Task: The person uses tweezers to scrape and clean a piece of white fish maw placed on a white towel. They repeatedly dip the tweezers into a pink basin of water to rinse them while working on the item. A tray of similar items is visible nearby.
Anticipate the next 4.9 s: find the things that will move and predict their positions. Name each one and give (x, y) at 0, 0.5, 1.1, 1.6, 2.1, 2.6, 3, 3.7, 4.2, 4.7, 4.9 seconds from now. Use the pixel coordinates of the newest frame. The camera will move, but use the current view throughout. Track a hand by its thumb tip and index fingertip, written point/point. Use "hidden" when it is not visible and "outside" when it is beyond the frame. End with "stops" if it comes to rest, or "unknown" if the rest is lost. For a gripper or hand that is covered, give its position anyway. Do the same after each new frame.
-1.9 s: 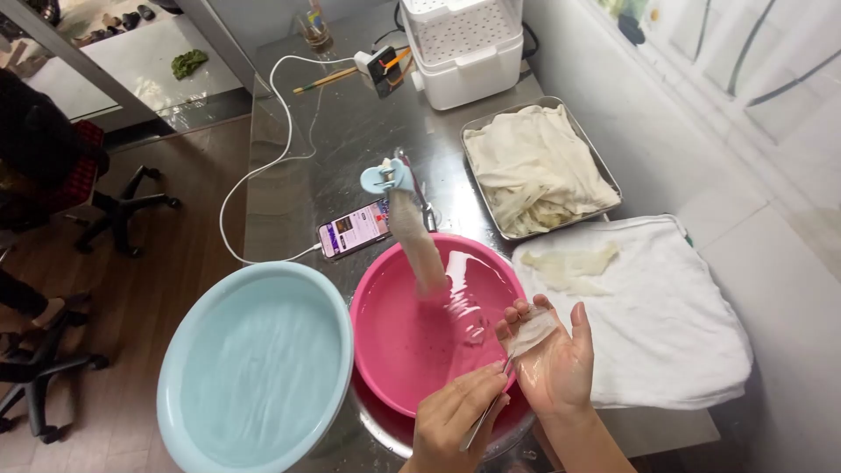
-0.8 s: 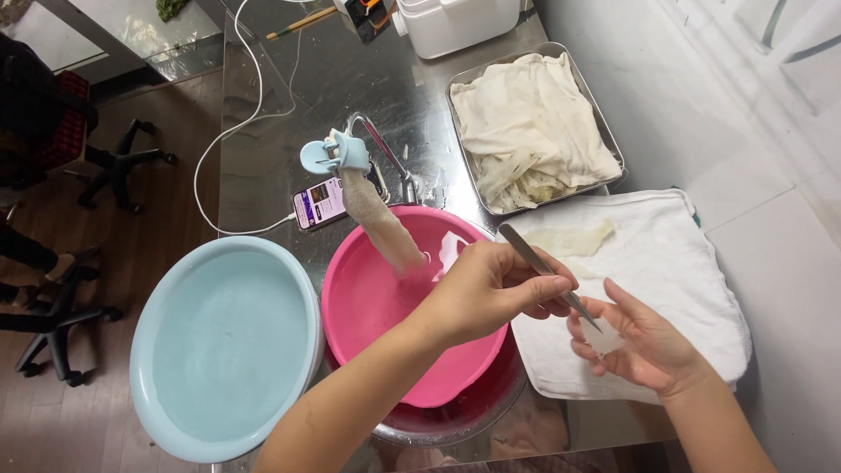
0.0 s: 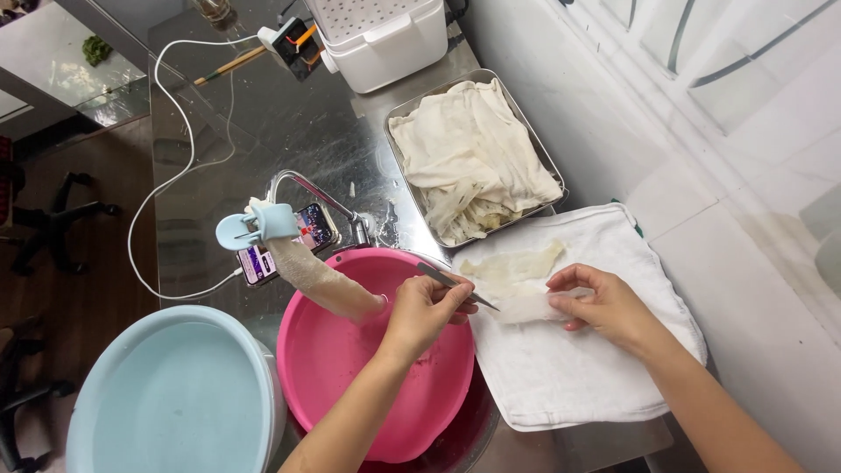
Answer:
metal tweezers: (457, 286) (450, 288) (464, 342) (479, 334) (484, 329) stops
white translucent fish maw piece: (528, 306) (514, 300) (514, 299) (517, 292) stops
left hand: (471, 286)/(474, 293) (461, 288)/(467, 293) (473, 340)/(471, 326) (487, 330)/(488, 318) (490, 326)/(491, 314) (492, 325)/(494, 315) stops
right hand: (551, 299)/(552, 291) (537, 291)/(538, 286) (541, 309)/(539, 302) (519, 319)/(508, 308) stops

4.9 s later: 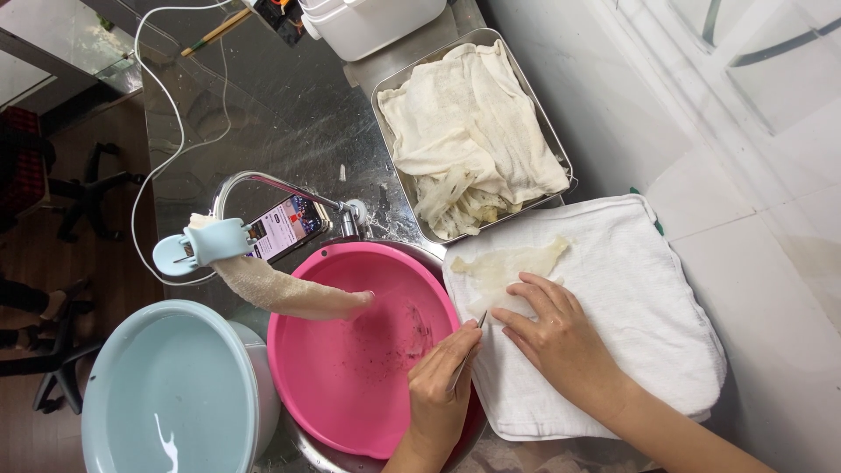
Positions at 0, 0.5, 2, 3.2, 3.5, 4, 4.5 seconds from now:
metal tweezers: (469, 349) (470, 350) (471, 345) (480, 366) (489, 359) stops
left hand: (475, 344)/(479, 333) (475, 344)/(479, 333) (479, 341)/(481, 330) (491, 363)/(491, 346) (498, 356)/(500, 341) stops
right hand: (507, 325)/(496, 315) (508, 326)/(496, 316) (508, 326)/(495, 314) (544, 326)/(540, 318) stops

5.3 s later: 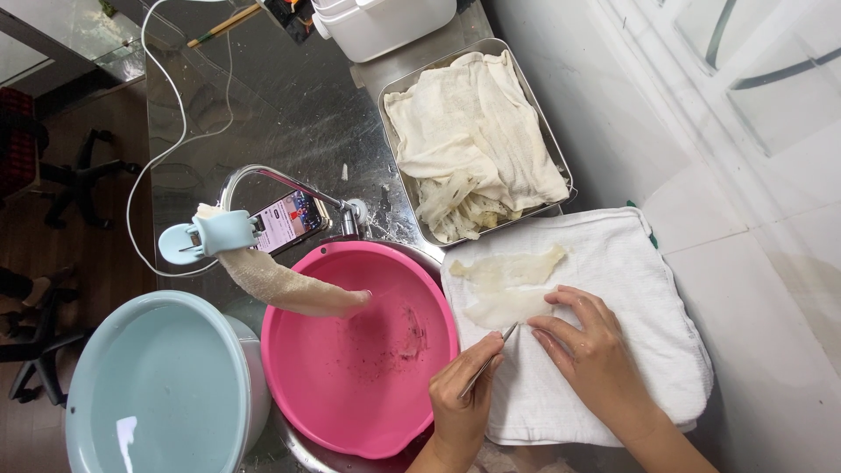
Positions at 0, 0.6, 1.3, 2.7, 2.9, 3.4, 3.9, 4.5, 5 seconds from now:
metal tweezers: (489, 360) (489, 360) (442, 388) (482, 345) stops
left hand: (499, 356)/(500, 340) (500, 356)/(501, 341) (461, 380)/(457, 364) (494, 343)/(493, 327) stops

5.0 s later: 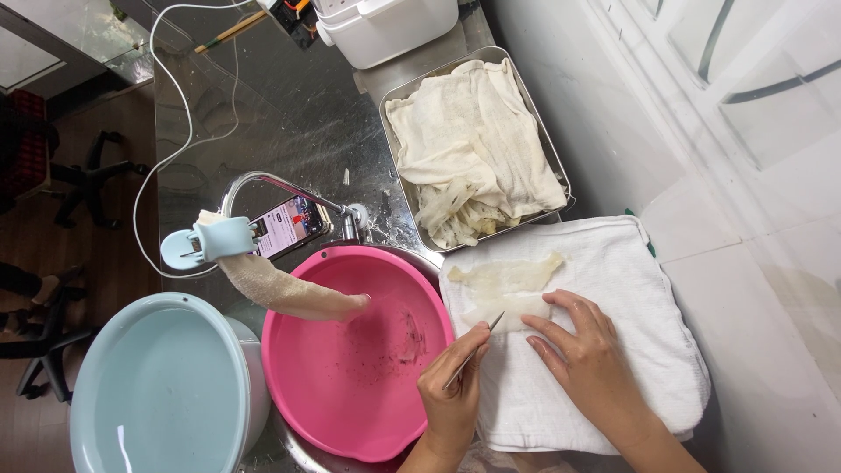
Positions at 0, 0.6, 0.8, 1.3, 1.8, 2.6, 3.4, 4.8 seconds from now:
metal tweezers: (474, 349) (476, 351) (478, 351) (378, 396) (470, 347) (389, 379) (469, 346) (496, 351)
left hand: (488, 348)/(486, 332) (488, 348)/(487, 332) (489, 348)/(489, 334) (396, 381)/(383, 364) (483, 345)/(483, 329) (401, 368)/(394, 353) (482, 342)/(477, 327) (507, 352)/(508, 334)

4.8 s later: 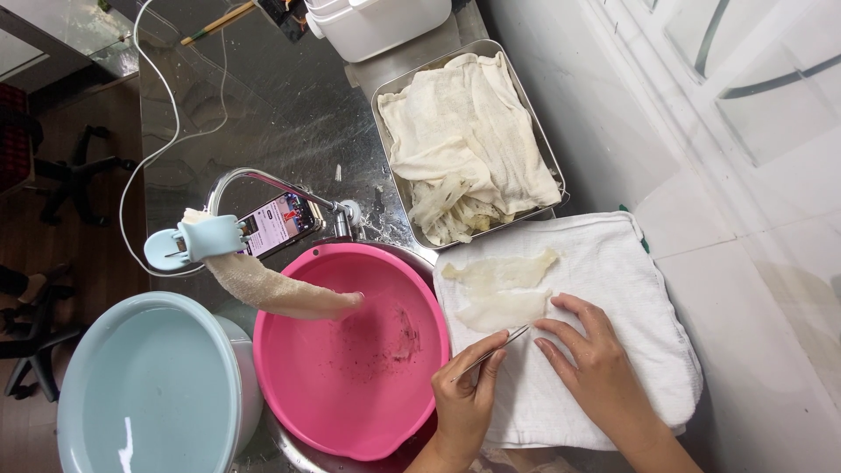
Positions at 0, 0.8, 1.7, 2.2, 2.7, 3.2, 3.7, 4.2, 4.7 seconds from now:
metal tweezers: (493, 351) (489, 350) (491, 352) (481, 348) (483, 347) (477, 360) (478, 362) (483, 364) (499, 351)
left hand: (503, 352)/(504, 334) (502, 351)/(501, 333) (504, 352)/(503, 335) (493, 347)/(491, 330) (494, 345)/(493, 329) (487, 357)/(490, 343) (490, 358)/(493, 344) (496, 361)/(498, 348) (511, 351)/(514, 335)

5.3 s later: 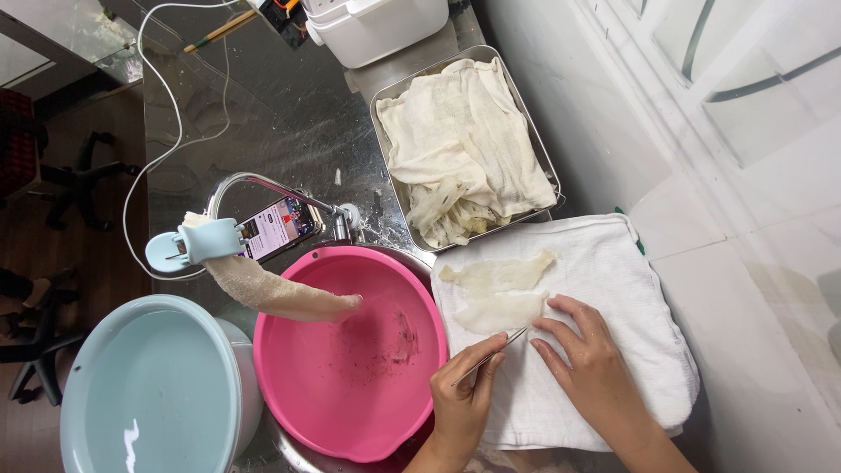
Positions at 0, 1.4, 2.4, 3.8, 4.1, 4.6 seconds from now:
metal tweezers: (491, 355) (333, 412) (351, 412) (439, 388) stops
white translucent fish maw piece: (499, 311) (496, 306) (503, 347) (496, 347) stops
left hand: (503, 357)/(503, 338) (344, 402)/(341, 386) (366, 404)/(358, 388) (451, 385)/(449, 368) stops
right hand: (534, 343)/(534, 322) (474, 325)/(448, 314) (562, 362)/(532, 354) (497, 376)/(487, 356) stops

